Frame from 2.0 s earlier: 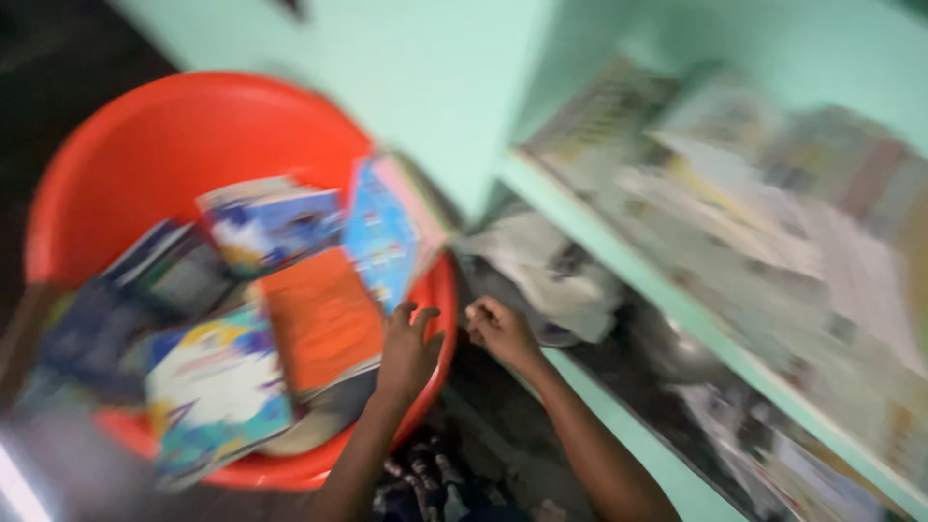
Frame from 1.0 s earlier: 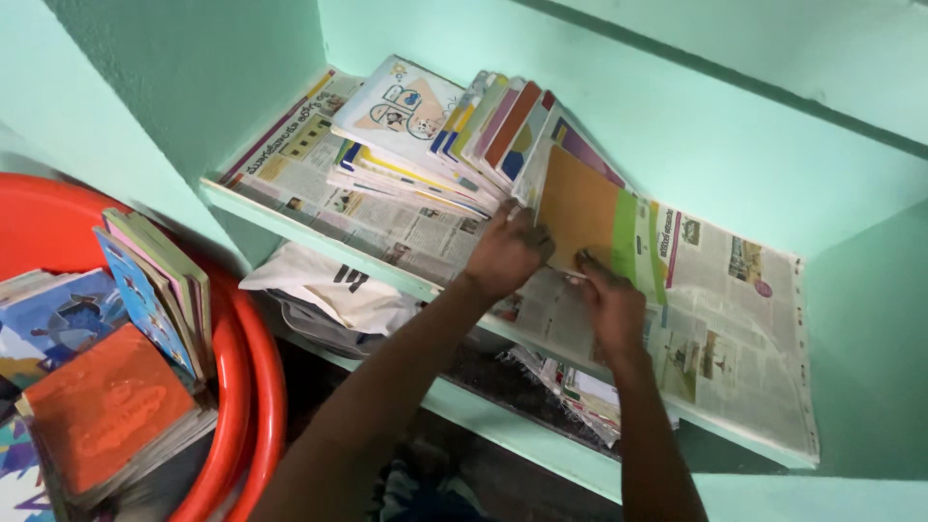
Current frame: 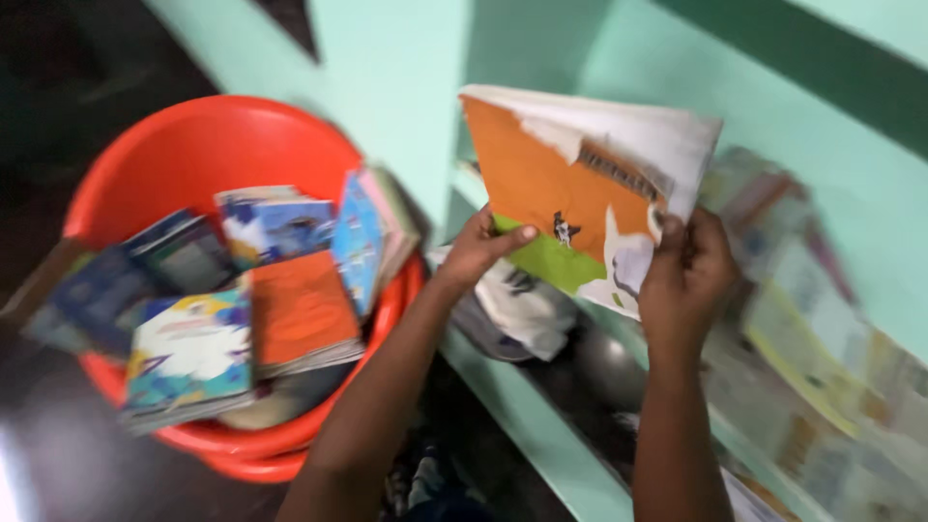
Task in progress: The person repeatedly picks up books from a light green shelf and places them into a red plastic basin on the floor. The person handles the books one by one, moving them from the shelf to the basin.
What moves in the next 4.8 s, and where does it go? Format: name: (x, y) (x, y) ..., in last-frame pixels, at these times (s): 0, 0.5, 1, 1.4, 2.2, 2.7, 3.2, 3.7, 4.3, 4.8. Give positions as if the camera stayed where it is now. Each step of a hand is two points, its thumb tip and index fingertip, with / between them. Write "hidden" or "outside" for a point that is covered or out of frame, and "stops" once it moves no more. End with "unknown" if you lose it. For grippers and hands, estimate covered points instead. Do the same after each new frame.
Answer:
orange and green notebook with torn cover: (580, 200) (312, 284) (266, 325) (228, 325) (228, 325) (228, 325) (228, 325) (228, 325) (228, 325) hidden
yellow and white English Primer book: (805, 331) hidden hidden hidden (835, 333) (847, 315) (465, 254) (307, 305) (263, 321) (245, 318)
left hand: (530, 233)/(527, 202) (292, 319)/(291, 316) (247, 364)/(224, 359) (357, 294)/(341, 269) (780, 331)/(772, 317) (723, 322)/(725, 305) (428, 273)/(424, 267) (277, 339)/(268, 321) (268, 339)/(258, 319) (580, 301)/(603, 288)
right hand: (673, 224)/(669, 216) (356, 295)/(376, 258) (325, 358)/(324, 334) (402, 305)/(406, 298) (794, 379)/(805, 354) (924, 352)/outside (498, 306)/(514, 285) (353, 327)/(359, 317) (355, 330)/(363, 315) (677, 277)/(682, 262)

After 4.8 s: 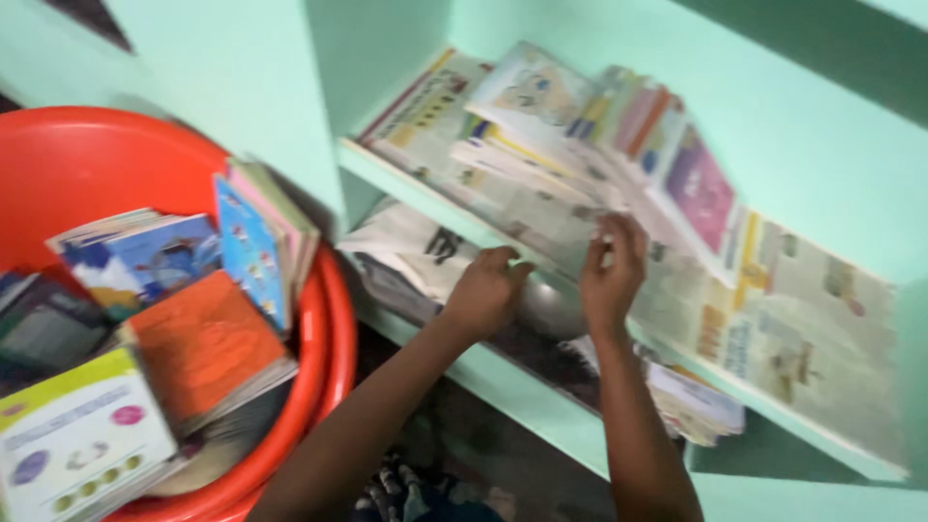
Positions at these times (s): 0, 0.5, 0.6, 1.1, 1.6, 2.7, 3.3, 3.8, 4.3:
purple sunset notebook: (699, 200) (703, 210) (706, 211) (705, 186) (371, 226) (157, 380) (109, 394) stops
multicolored school notebook with white center: hidden (692, 164) (692, 164) (692, 164) (692, 164) (692, 164) (692, 164) (720, 176) (720, 174)
left hand: (512, 285)/(531, 265) (659, 227)/(663, 207) (659, 236)/(658, 224) (641, 201)/(621, 132) (335, 251)/(319, 232) (141, 416)/(124, 402) (476, 260)/(482, 245) (656, 212)/(659, 199) (661, 206)/(665, 200)
right hand: (601, 236)/(602, 220) (684, 261)/(687, 235) (687, 266)/(689, 243) (752, 220)/(768, 204) (418, 239)/(432, 207) (278, 386)/(283, 355) (547, 239)/(560, 212) (670, 243)/(687, 225) (688, 247)/(692, 230)

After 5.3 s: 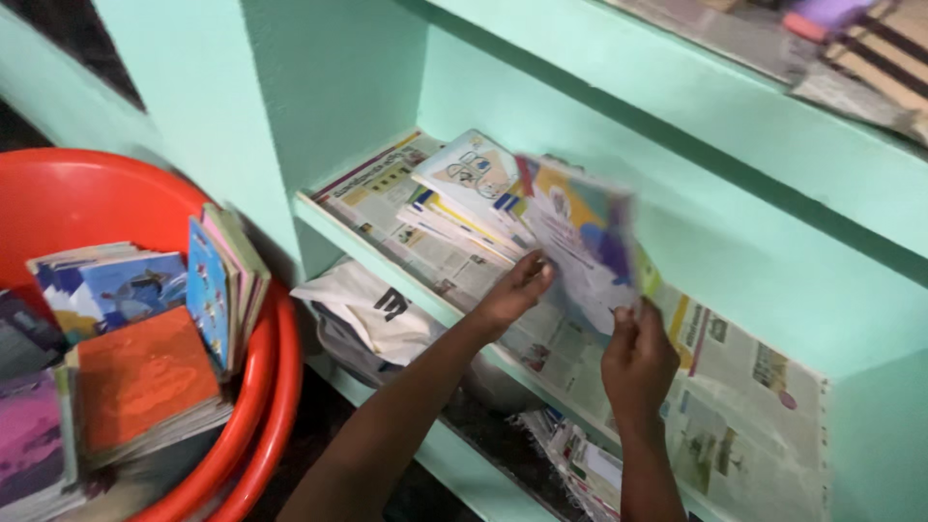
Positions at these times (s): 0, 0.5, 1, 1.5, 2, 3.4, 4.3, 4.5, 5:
multicolored school notebook with white center: (580, 244) (344, 272) (157, 385) (111, 425) (117, 329) stops
orange and yellow notebook: (645, 273) (645, 273) (645, 273) (645, 273) (645, 273) (560, 258) (213, 316) (228, 327) (230, 342)
left hand: (547, 270)/(544, 257) (312, 316)/(317, 304) (142, 435)/(128, 438) (88, 476)/(44, 477) (241, 373)/(239, 346) (554, 278)/(522, 227) (192, 363)/(187, 346) (205, 389)/(201, 368) (246, 411)/(237, 394)
right hand: (622, 311)/(631, 301) (388, 287)/(402, 262) (221, 399)/(228, 374) (199, 439)/(207, 411) (299, 358)/(306, 341) (610, 307)/(613, 295) (257, 319)/(267, 298) (269, 327)/(278, 315) (280, 352)/(279, 328)

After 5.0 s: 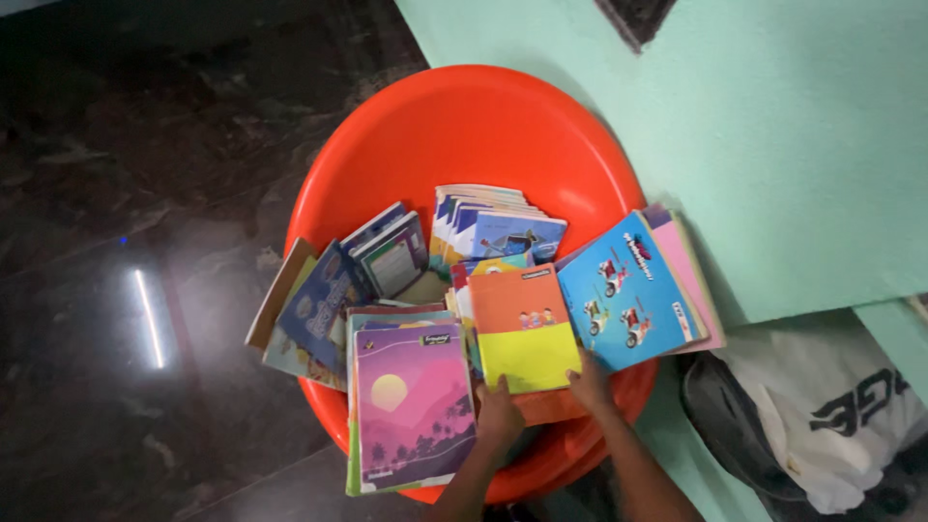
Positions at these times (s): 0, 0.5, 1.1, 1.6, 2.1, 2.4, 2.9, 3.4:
orange and yellow notebook: (523, 329) (493, 316) stops
pink and maroon notebook with torn cover: hidden hidden outside outside outside outside (585, 340) (506, 320)
left hand: (508, 407)/(499, 376) (594, 390)/(591, 359) outside outside outside outside (560, 390)/(545, 361) (470, 328)/(490, 343)
right hand: (562, 364)/(570, 335) (608, 385)/(609, 364) outside outside outside outside (640, 394)/(635, 372) (541, 360)/(554, 336)

